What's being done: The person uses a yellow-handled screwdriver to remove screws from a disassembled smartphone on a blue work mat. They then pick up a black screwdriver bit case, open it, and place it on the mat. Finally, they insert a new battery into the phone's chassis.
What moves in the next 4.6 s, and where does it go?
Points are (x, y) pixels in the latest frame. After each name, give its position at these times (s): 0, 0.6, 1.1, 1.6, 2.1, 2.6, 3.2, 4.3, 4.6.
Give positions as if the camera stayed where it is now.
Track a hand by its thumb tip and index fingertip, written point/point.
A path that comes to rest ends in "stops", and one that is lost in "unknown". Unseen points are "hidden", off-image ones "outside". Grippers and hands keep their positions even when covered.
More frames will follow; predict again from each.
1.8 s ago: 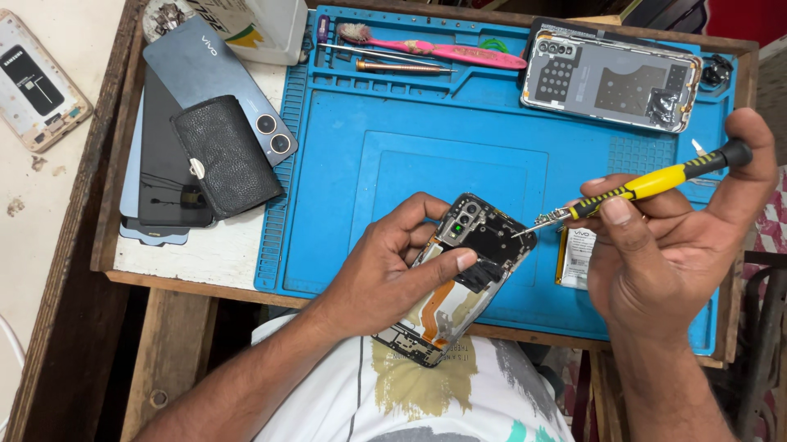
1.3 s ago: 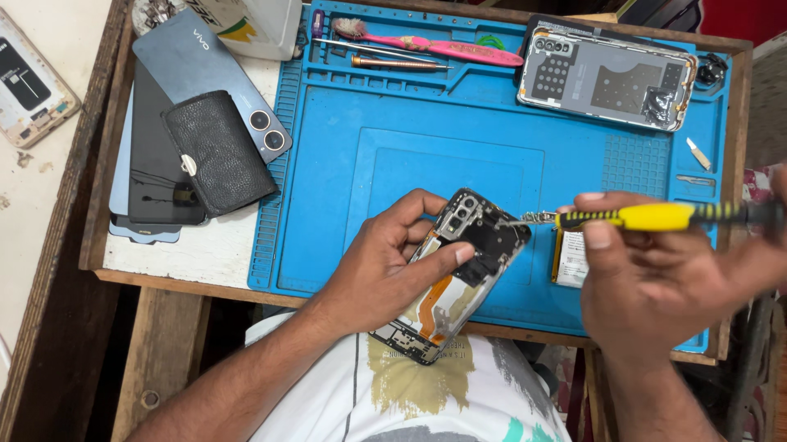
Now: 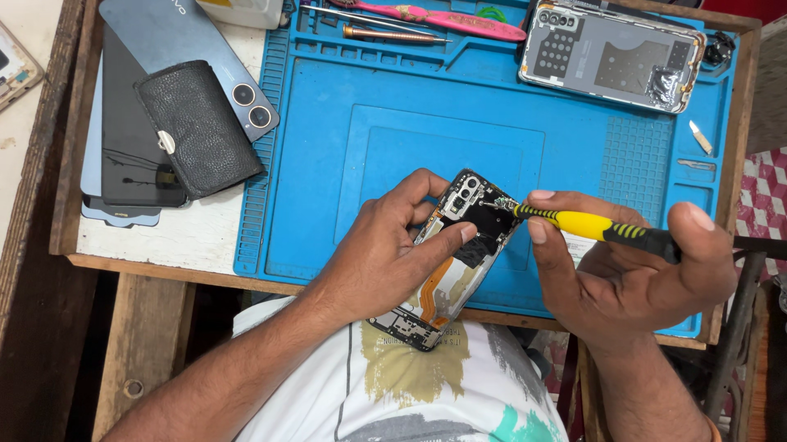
yellow and black screwdriver: (582, 225) (576, 208) (571, 201) (606, 190) (649, 143) (639, 147) stops
right hand: (542, 223)/(666, 222) (536, 224)/(667, 187) (522, 213)/(655, 169) (546, 200)/(700, 141) (608, 176)/(741, 91) (606, 185)/(727, 82) (614, 189)/(721, 88) (615, 183)/(715, 82) (615, 185)/(714, 84)

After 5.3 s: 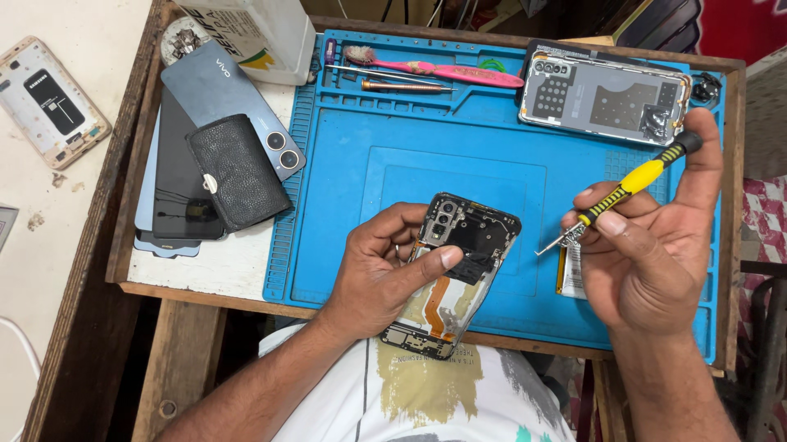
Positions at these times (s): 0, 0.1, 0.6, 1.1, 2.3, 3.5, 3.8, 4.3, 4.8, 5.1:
disassembled smartphone chassis with orange ribbon cable: (451, 275) (451, 275) (448, 279) (442, 279) (449, 263) (464, 257) (462, 262) (460, 266) stops
left hand: (451, 255)/(451, 226) (451, 256)/(452, 227) (446, 256)/(450, 228) (442, 247)/(442, 223) (439, 237)/(442, 208) (457, 252)/(451, 205) (454, 250)/(450, 195) (452, 251)/(450, 195) (453, 260)/(454, 202) (454, 262)/(455, 206)

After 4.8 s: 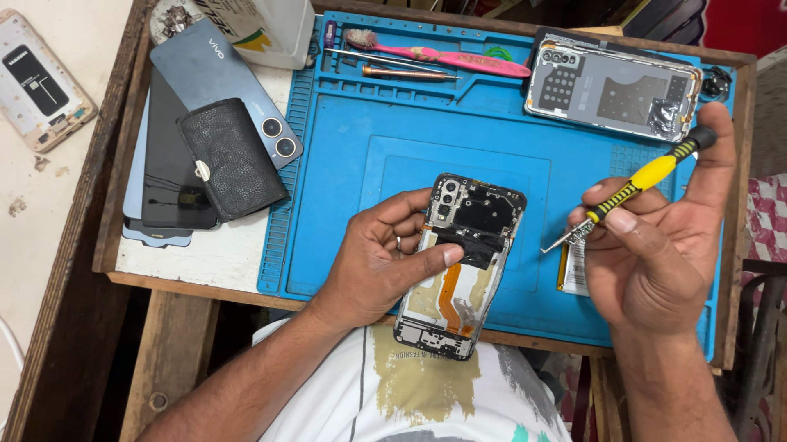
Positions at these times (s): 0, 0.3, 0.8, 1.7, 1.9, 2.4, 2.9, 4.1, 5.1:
disassembled smartphone chassis with orange ribbon cable: (461, 265) (463, 265) (464, 263) (454, 271) (453, 271) (456, 276) (452, 281) (440, 280) (429, 213)
left hand: (453, 254)/(455, 195) (454, 256)/(457, 199) (456, 256)/(456, 203) (432, 221)/(447, 204) (431, 221)/(446, 203) (439, 236)/(456, 216) (431, 238)/(447, 219) (436, 228)/(444, 216) (466, 211)/(470, 166)

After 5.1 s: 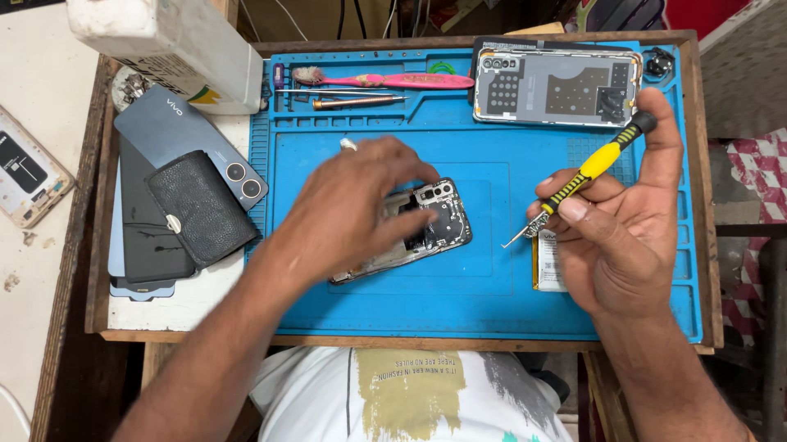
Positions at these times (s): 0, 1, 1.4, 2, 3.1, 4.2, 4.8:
disassembled smartphone chassis with orange ribbon cable: (396, 232) (392, 231) (392, 231) (392, 231) (379, 237) stops
yellow and black screwdriver: (594, 166) (562, 179) (569, 210) (564, 217) (526, 204) (515, 213) (502, 214)
left hand: (433, 224)/(431, 179) (470, 272)/(471, 256) (464, 269)/(464, 255) (461, 271)/(455, 241) (413, 310)/(454, 210) stops
right hand: (574, 200)/(647, 108) (536, 213)/(621, 112) (534, 233)/(657, 152) (523, 238)/(621, 158) (499, 233)/(574, 152) (494, 234)/(555, 164) (480, 244)/(529, 171)

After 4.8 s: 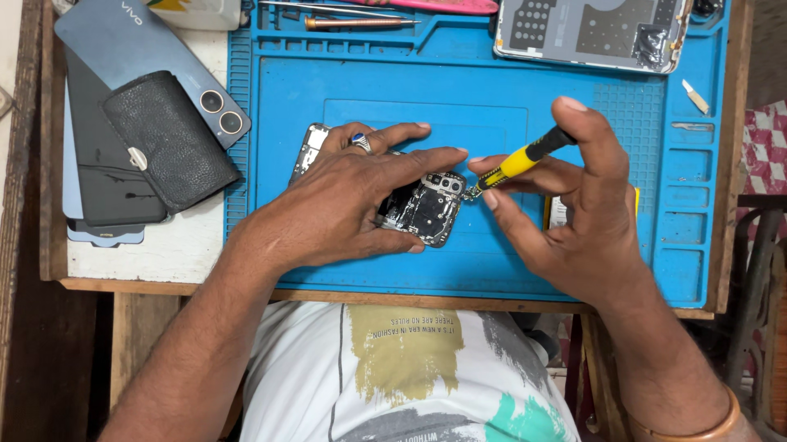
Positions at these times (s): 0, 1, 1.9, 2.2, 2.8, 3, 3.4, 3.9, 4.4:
yellow and black screwdriver: (518, 162) (513, 163) (509, 180) (504, 186) (498, 173) (509, 174) (510, 174) (516, 168) (516, 159)
left hand: (413, 264)/(457, 155) (413, 262)/(453, 154) (414, 264)/(454, 156) (415, 264)/(454, 155) (376, 248)/(391, 130) (378, 247)/(372, 122) (336, 230)/(298, 87) (335, 217)/(294, 71) (332, 216)/(301, 81)
right hand: (488, 196)/(560, 112) (474, 191)/(543, 107) (473, 199)/(548, 130) (473, 198)/(557, 150) (476, 199)/(539, 136) (476, 195)/(559, 149) (484, 190)/(549, 153) (491, 187)/(567, 136) (488, 183)/(556, 125)

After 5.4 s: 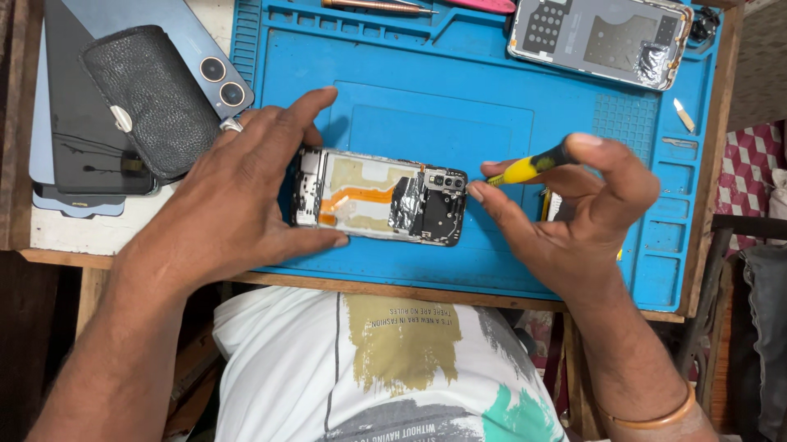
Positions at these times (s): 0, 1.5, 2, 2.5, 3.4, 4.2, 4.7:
disassembled smartphone chassis with orange ribbon cable: (379, 196) (386, 225) (388, 223) (374, 199) (465, 166) (458, 170) (465, 159)
yellow and black screwdriver: (521, 169) (529, 164) (538, 164) (582, 162) hidden (423, 209) hidden
black leather bit case with metal clasp: (153, 102) (153, 102) (153, 102) (153, 102) (153, 102) (172, 88) (371, 190)
left hand: (338, 243)/(323, 89) (359, 282)/(337, 189) (362, 278)/(340, 181) (362, 258)/(328, 167) (446, 268)/(393, 176) (215, 130)/(108, 48) (346, 253)/(363, 210)
right hand: (485, 182)/(578, 143) (494, 190)/(587, 127) (498, 186)/(598, 125) (541, 165)/(634, 95) (478, 210)/(479, 158) (494, 182)/(522, 115) (416, 287)/(431, 182)

